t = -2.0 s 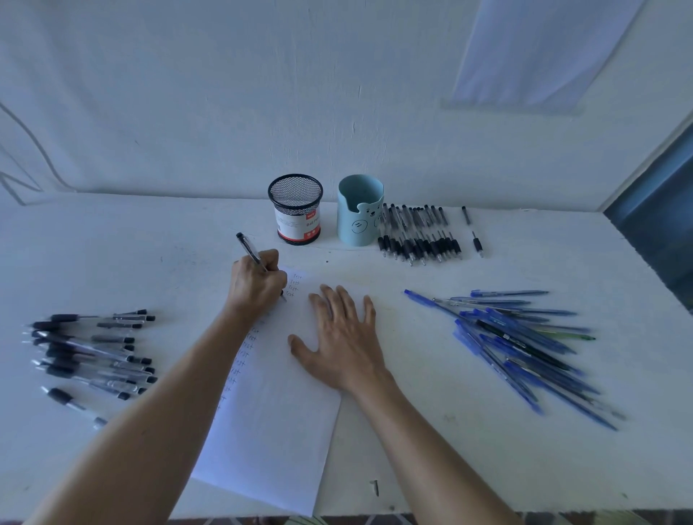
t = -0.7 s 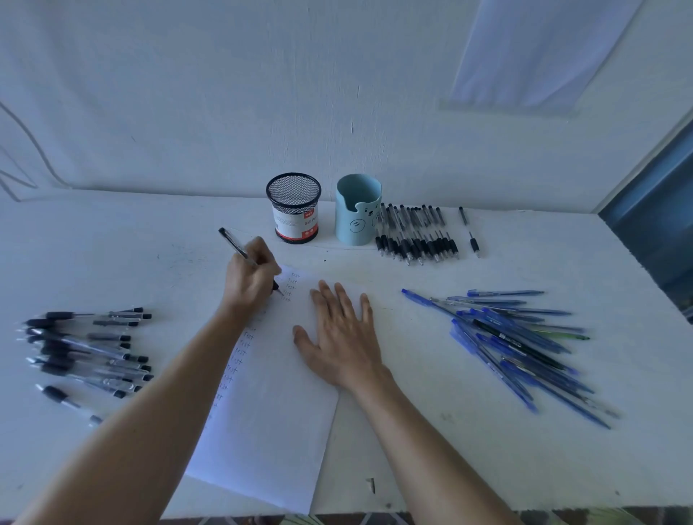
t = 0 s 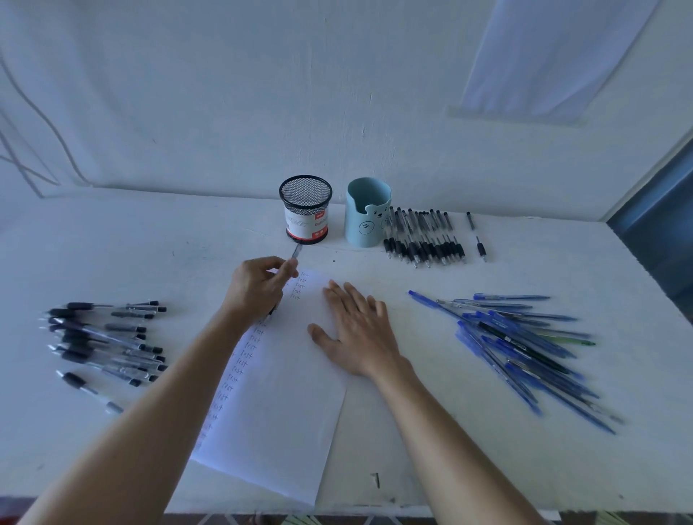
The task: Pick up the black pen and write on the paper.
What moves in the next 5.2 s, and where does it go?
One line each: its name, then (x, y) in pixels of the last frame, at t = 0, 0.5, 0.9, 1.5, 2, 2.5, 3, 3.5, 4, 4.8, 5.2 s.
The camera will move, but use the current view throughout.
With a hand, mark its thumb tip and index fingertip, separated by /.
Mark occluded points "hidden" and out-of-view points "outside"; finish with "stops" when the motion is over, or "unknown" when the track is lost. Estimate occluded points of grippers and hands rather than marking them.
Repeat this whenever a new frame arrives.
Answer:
black pen with clear barrel: (286, 277) (319, 302) (326, 306) (427, 237) (422, 233) hidden hidden hidden hidden hidden hidden
black pen with clear barrel: (114, 307) (114, 307) (114, 307) (114, 307) (114, 307) (114, 307) (136, 302) (161, 297) (248, 295) (265, 260) (266, 263)
left hand: (294, 258)/(293, 278) (286, 266)/(284, 260) (288, 278)/(280, 256) (300, 269)/(284, 252) (300, 269)/(286, 255) (283, 268)/(278, 246) (174, 315)/(164, 295) (196, 271)/(198, 261) (250, 250)/(271, 258) (302, 263)/(285, 265) (282, 279)/(270, 277)
right hand: (313, 321)/(328, 283) (333, 307)/(330, 278) (320, 304)/(324, 293) (426, 246)/(432, 234) (420, 231)/(426, 227) (354, 283)/(349, 272) (308, 322)/(321, 284) (307, 321)/(322, 284) (307, 322)/(323, 284) (302, 326)/(327, 279) (303, 321)/(327, 279)

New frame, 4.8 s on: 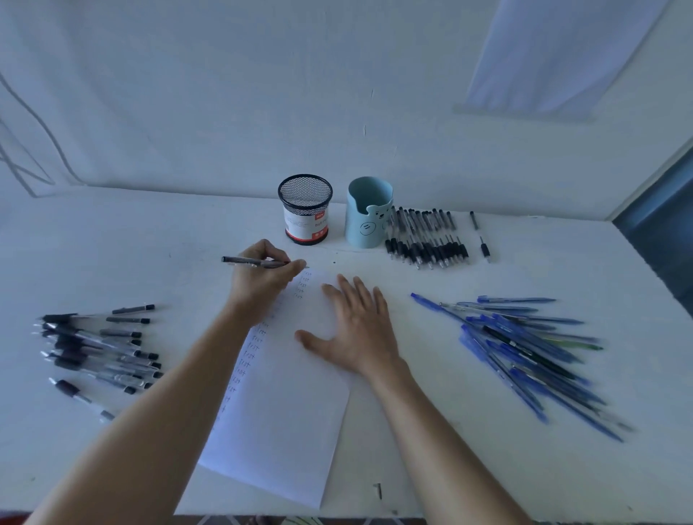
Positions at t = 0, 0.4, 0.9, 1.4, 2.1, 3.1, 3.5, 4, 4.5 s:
black pen with clear barrel: (263, 263) (264, 266) (270, 267) (272, 268) (276, 270) (282, 282) (313, 301) (326, 307) (361, 296)
left hand: (302, 265)/(284, 268) (281, 282)/(269, 280) (280, 283)/(269, 279) (282, 285)/(275, 279) (285, 285)/(276, 280) (289, 260)/(295, 271) (325, 292)/(313, 278) (287, 274)/(275, 251) (288, 274)/(276, 249)
right hand: (302, 331)/(327, 281) (303, 326)/(327, 281) (303, 324)/(327, 281) (304, 325)/(328, 282) (302, 326)/(328, 282) (329, 313)/(329, 283) (346, 309)/(344, 277) (315, 302)/(341, 274) (363, 290)/(367, 299)

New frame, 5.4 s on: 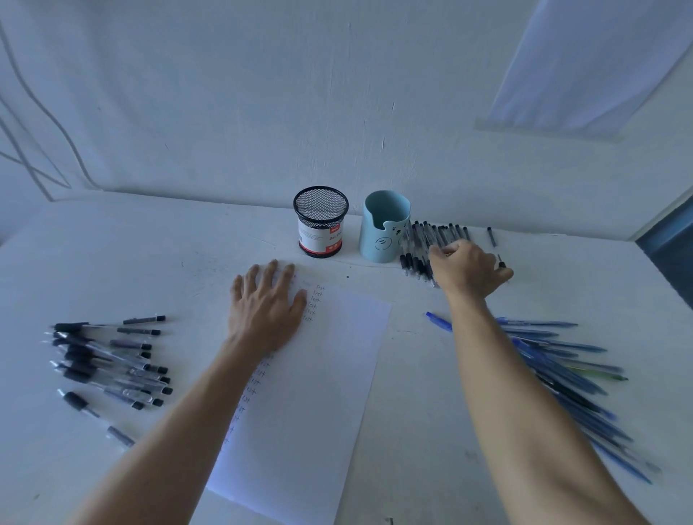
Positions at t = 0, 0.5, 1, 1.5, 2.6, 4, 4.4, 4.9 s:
black pen with clear barrel: (105, 329) (105, 329) (117, 320) (130, 312) (240, 295) (276, 286) stops
left hand: (301, 289)/(289, 263) (297, 287)/(285, 262) (204, 296)/(211, 279) (158, 308)/(161, 304) (231, 259)/(248, 246) (286, 304)/(279, 298) stops
right hand: (441, 247)/(446, 258) (330, 324)/(338, 298) (321, 334)/(335, 296) (322, 334)/(335, 297) (323, 334)/(336, 299) (335, 334)/(335, 300) stops

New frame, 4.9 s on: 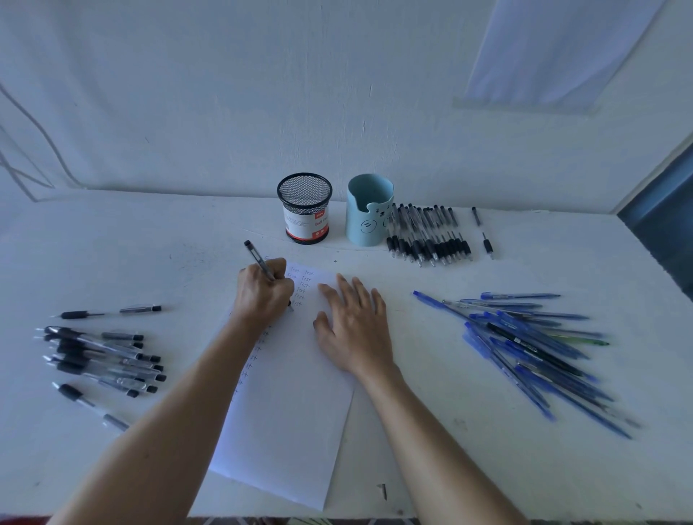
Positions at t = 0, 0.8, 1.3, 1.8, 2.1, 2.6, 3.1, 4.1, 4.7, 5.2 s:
black pen with clear barrel: (269, 274) (258, 269) (268, 268) (300, 301) (307, 304) (317, 300) (413, 249) (422, 232) hidden hidden
black pen with clear barrel: (107, 312) (107, 312) (107, 312) (107, 312) (107, 312) (107, 312) (107, 312) (107, 312) (107, 312) (137, 293)
left hand: (278, 291)/(272, 285) (281, 283)/(273, 280) (271, 239)/(277, 263) (306, 292)/(288, 291) (277, 267)/(270, 254) (280, 280)/(269, 254) (284, 274)/(272, 252) (287, 274)/(273, 252) (182, 311)/(174, 284) (166, 291)/(172, 283)
right hand: (324, 315)/(324, 283) (328, 311)/(324, 288) (326, 314)/(324, 287) (338, 311)/(335, 281) (331, 305)/(330, 284) (315, 308)/(322, 313) (417, 256)/(419, 267) (417, 238)/(420, 238) (317, 317)/(319, 287) (319, 323)/(320, 288)

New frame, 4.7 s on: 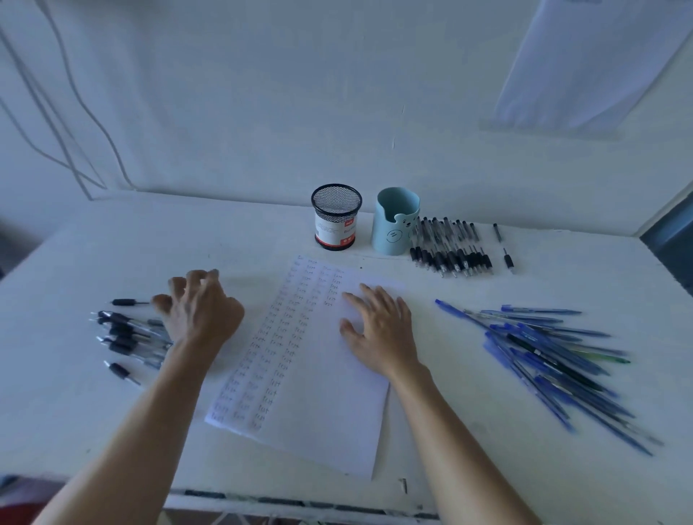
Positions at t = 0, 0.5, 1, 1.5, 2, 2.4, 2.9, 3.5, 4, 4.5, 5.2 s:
black pen with clear barrel: (149, 302) (182, 286) (258, 278) (274, 278) (295, 268) (296, 269) (287, 263) (293, 274) (293, 275) (294, 274) (301, 278)
white sheet of paper: (315, 360) (315, 360) (297, 370) (300, 367) (311, 368) stops
left hand: (220, 304)/(213, 280) (207, 286)/(213, 279) (282, 240)/(297, 270) (291, 257)/(301, 239) (299, 245)/(317, 273) (274, 238)/(284, 275) (292, 243)/(314, 262) (304, 292)/(295, 289) (299, 292)/(292, 286) (301, 292)/(296, 286) (307, 294)/(299, 286)
right hand: (344, 318)/(346, 291) (346, 323)/(346, 292) (342, 330)/(340, 304) (342, 324)/(345, 291) stops

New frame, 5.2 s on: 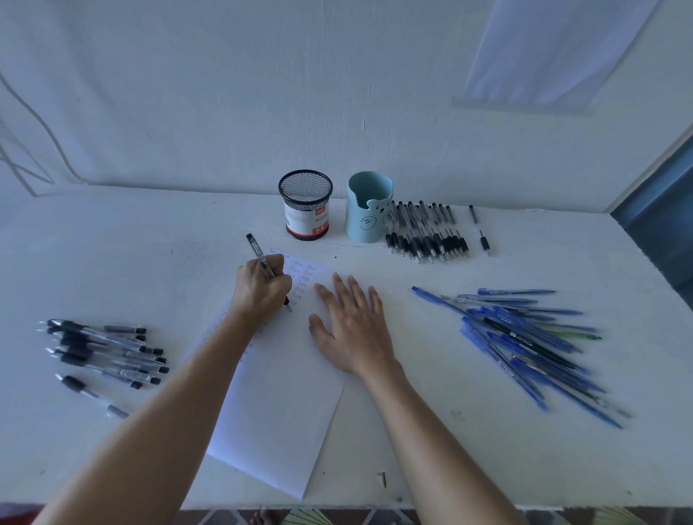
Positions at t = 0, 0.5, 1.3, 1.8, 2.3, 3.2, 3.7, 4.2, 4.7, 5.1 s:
black pen with clear barrel: (270, 272) (244, 264) (269, 268) (313, 305) (322, 308) (351, 281) (436, 231) (429, 229) hidden hidden
left hand: (277, 288)/(267, 281) (269, 272)/(266, 268) (273, 239)/(280, 269) (319, 289)/(303, 289) (289, 279)/(289, 256) (291, 277)/(290, 257) (293, 274)/(291, 255) (294, 275)/(292, 255) (250, 276)/(255, 255) (158, 328)/(161, 300)
right hand: (316, 315)/(319, 282) (315, 316)/(320, 282) (321, 308)/(321, 282) (341, 306)/(335, 279) (311, 316)/(314, 297) (353, 287)/(351, 286) (443, 227)/(441, 227) (428, 218)/(432, 218) (301, 320)/(307, 292) (290, 331)/(298, 292)

